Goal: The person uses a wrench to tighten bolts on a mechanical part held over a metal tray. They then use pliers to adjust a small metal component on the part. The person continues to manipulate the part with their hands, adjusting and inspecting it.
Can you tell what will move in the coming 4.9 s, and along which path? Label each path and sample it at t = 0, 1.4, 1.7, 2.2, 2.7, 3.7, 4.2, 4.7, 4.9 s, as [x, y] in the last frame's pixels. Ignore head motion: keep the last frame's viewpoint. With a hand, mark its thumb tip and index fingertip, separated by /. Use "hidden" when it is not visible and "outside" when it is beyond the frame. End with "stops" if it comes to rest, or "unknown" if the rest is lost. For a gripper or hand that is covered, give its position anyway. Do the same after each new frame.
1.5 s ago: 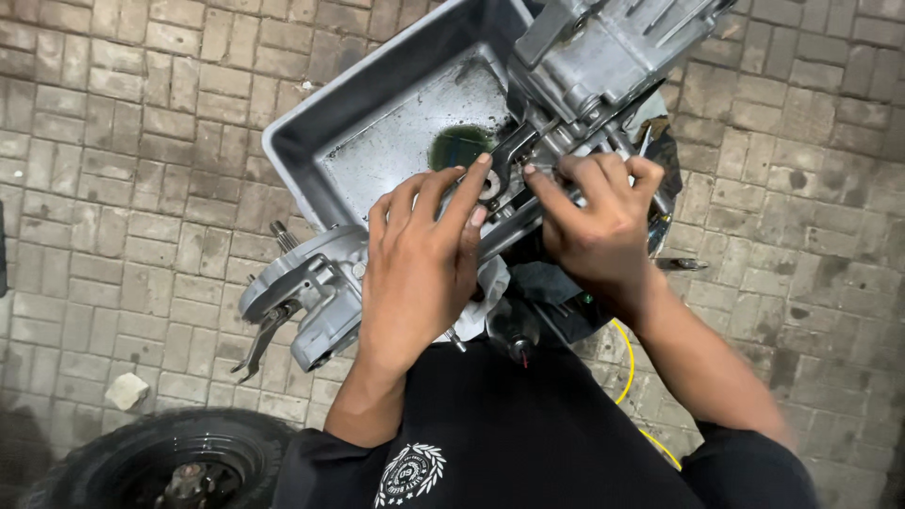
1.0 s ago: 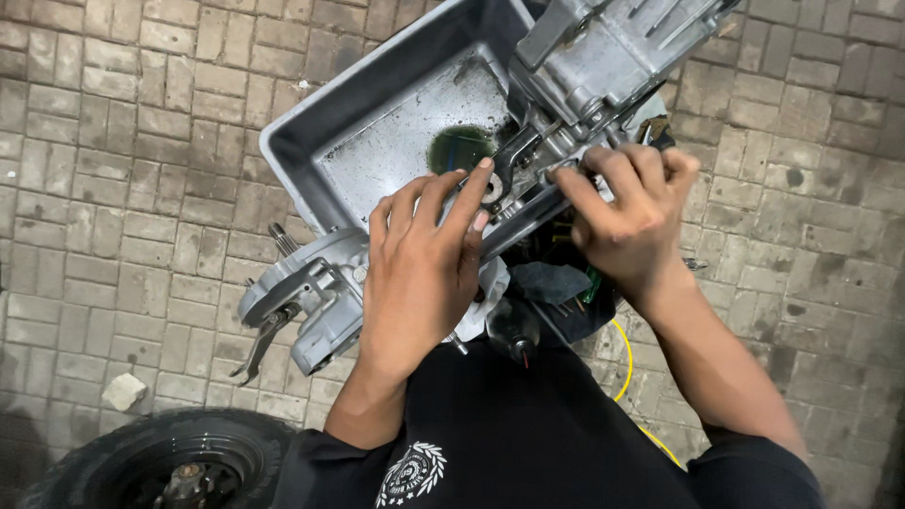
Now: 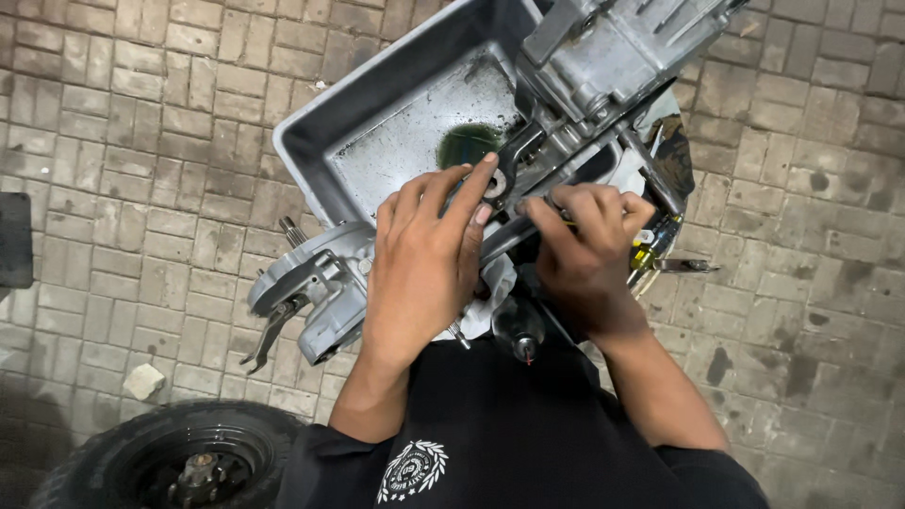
grey aluminium engine crankcase: [518, 173] [452, 195] [454, 187] [444, 187] [451, 178] [462, 180] stops
small folded dark grey abrasive piece: [546, 206] [478, 186] [457, 191] [470, 196] [475, 192] [494, 160] [495, 174] [481, 179] [552, 128]
left hand: [484, 213]/[490, 159] [465, 218]/[434, 178] [458, 220]/[432, 184] [458, 217]/[432, 181] [459, 214]/[430, 181] [467, 211]/[441, 171] stops
right hand: [569, 223]/[530, 207] [492, 186]/[482, 184] [466, 197]/[454, 196] [482, 198]/[467, 197] [481, 193]/[468, 195] [494, 157]/[483, 153] [498, 171]/[490, 171] [482, 181]/[472, 184] [563, 121]/[544, 120]

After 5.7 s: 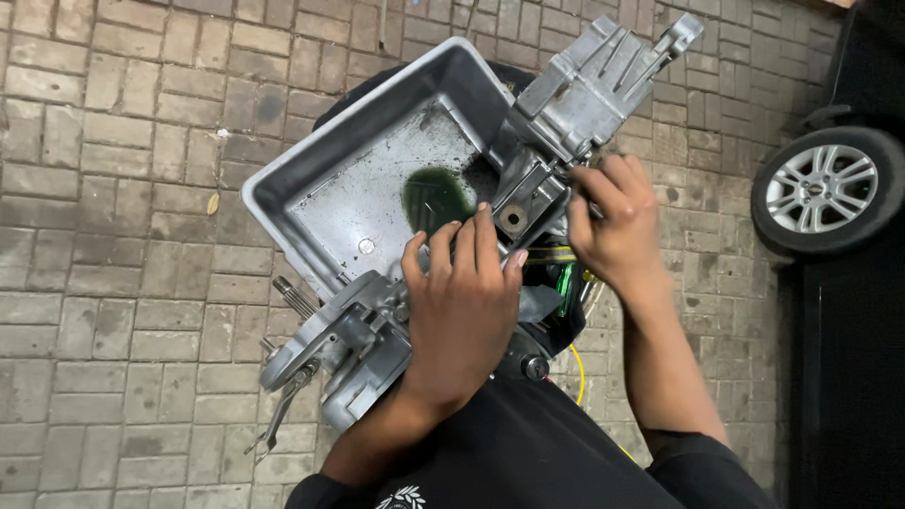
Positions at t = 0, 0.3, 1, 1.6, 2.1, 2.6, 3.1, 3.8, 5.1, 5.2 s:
small folded dark grey abrasive piece: [577, 184] [584, 193] [590, 196] [587, 184] [584, 180] [590, 187] [574, 204] [570, 196] stops
left hand: [523, 252]/[486, 210] [524, 256]/[486, 209] [532, 260]/[490, 210] [536, 257]/[489, 206] [537, 259]/[488, 207] [535, 261]/[489, 208] [536, 260]/[490, 207] stops
right hand: [584, 191]/[572, 173] [578, 198]/[576, 178] [592, 203]/[566, 167] [580, 182]/[580, 189] [584, 181]/[572, 181] [596, 192]/[589, 189] [570, 207]/[570, 206] [566, 193]/[564, 198] [559, 191]/[555, 193] [556, 199]/[552, 195]

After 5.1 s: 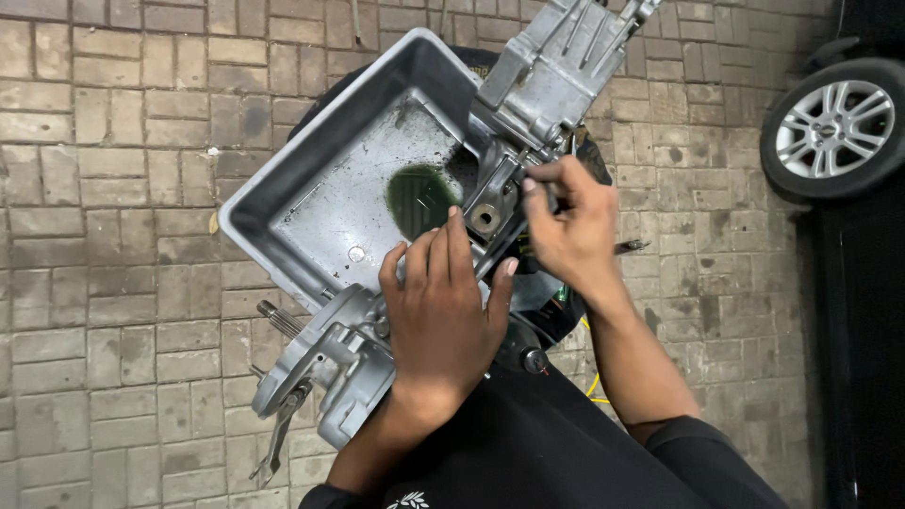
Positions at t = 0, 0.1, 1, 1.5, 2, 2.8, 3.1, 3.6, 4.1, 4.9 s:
grey aluminium engine crankcase: [486, 222] [486, 221] [494, 216] [538, 214] [536, 224] [534, 217] [531, 213] [532, 210] [544, 207] [544, 215]
small folded dark grey abrasive piece: [537, 184] [536, 189] [538, 182] [552, 165] [527, 188] [519, 206] [514, 205] [538, 196] [536, 193] [518, 248]
left hand: [513, 265]/[456, 213] [513, 264]/[455, 213] [513, 256]/[456, 208] [507, 245]/[452, 205] [506, 250]/[455, 211] [499, 240]/[451, 206] [499, 239]/[451, 207] [496, 237]/[449, 205] [482, 233]/[452, 206] [477, 236]/[450, 210]
right hand: [530, 182]/[526, 184] [528, 191]/[523, 187] [529, 183]/[525, 179] [603, 138]/[560, 156] [576, 161]/[534, 175] [562, 208]/[522, 203] [551, 213]/[516, 209] [564, 189]/[538, 193] [544, 193]/[532, 194] [527, 249]/[511, 247]

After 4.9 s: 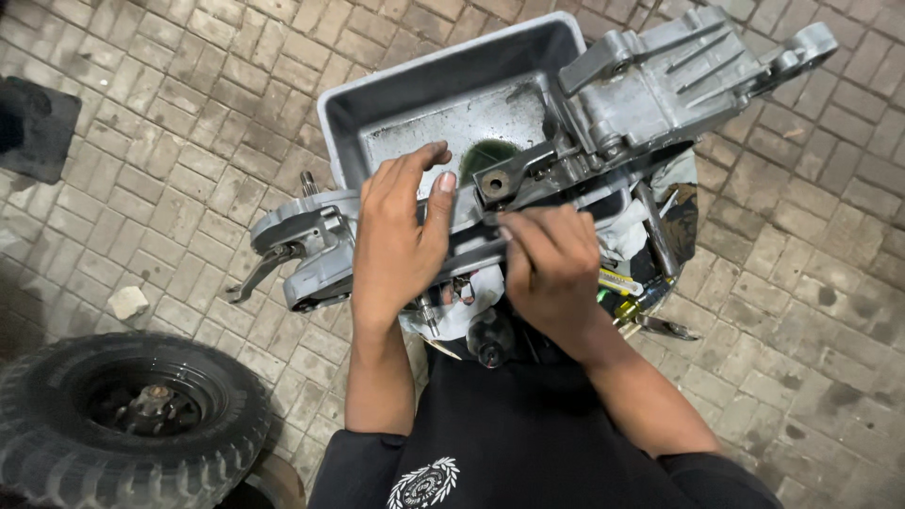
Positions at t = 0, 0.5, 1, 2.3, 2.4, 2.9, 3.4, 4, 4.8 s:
grey aluminium engine crankcase: [518, 189] [514, 191] [516, 188] [528, 193] [531, 190] [563, 182] [558, 183] [547, 173] [549, 178]
small folded dark grey abrasive piece: [502, 225] [520, 227] [498, 233] [484, 229] [485, 234] [591, 289] [709, 126] [644, 154] [640, 164]
left hand: [451, 177]/[447, 148] [453, 182]/[444, 150] [455, 179]/[447, 150] [476, 212]/[465, 225] [480, 221]/[469, 231] [580, 269]/[571, 275] [486, 188]/[463, 155] [459, 157]/[446, 143] [458, 164]/[448, 153]
right hand: [508, 228]/[497, 222] [523, 228]/[516, 235] [492, 230]/[484, 220] [552, 222]/[549, 208] [567, 220]/[563, 209] [601, 307]/[593, 258] [731, 113]/[711, 113] [610, 167]/[641, 117] [619, 178]/[641, 141]

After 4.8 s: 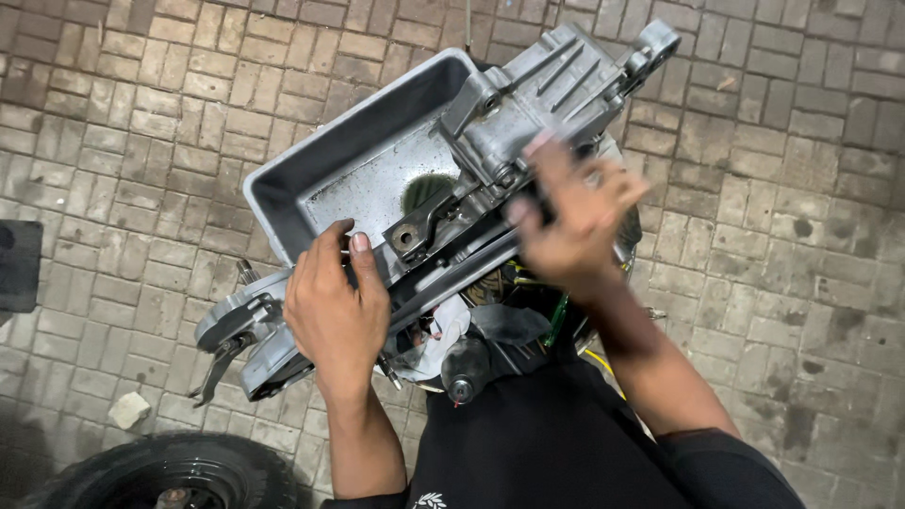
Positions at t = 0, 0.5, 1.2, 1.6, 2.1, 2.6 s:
grey aluminium engine crankcase: [447, 226] [451, 227] [463, 222] stops
small folded dark grey abrasive piece: [537, 184] [557, 165] [575, 167] [565, 170] [593, 154] [577, 169]
left hand: [356, 238]/[350, 227] [360, 239]/[352, 229] [375, 235]/[365, 243] [378, 239]/[372, 258] [376, 242]/[375, 267] [378, 244]/[376, 267]
right hand: [520, 203]/[534, 161] [524, 173]/[558, 129] [559, 151]/[574, 154] [568, 152]/[562, 162] [599, 128]/[590, 135] [608, 120]/[602, 127]

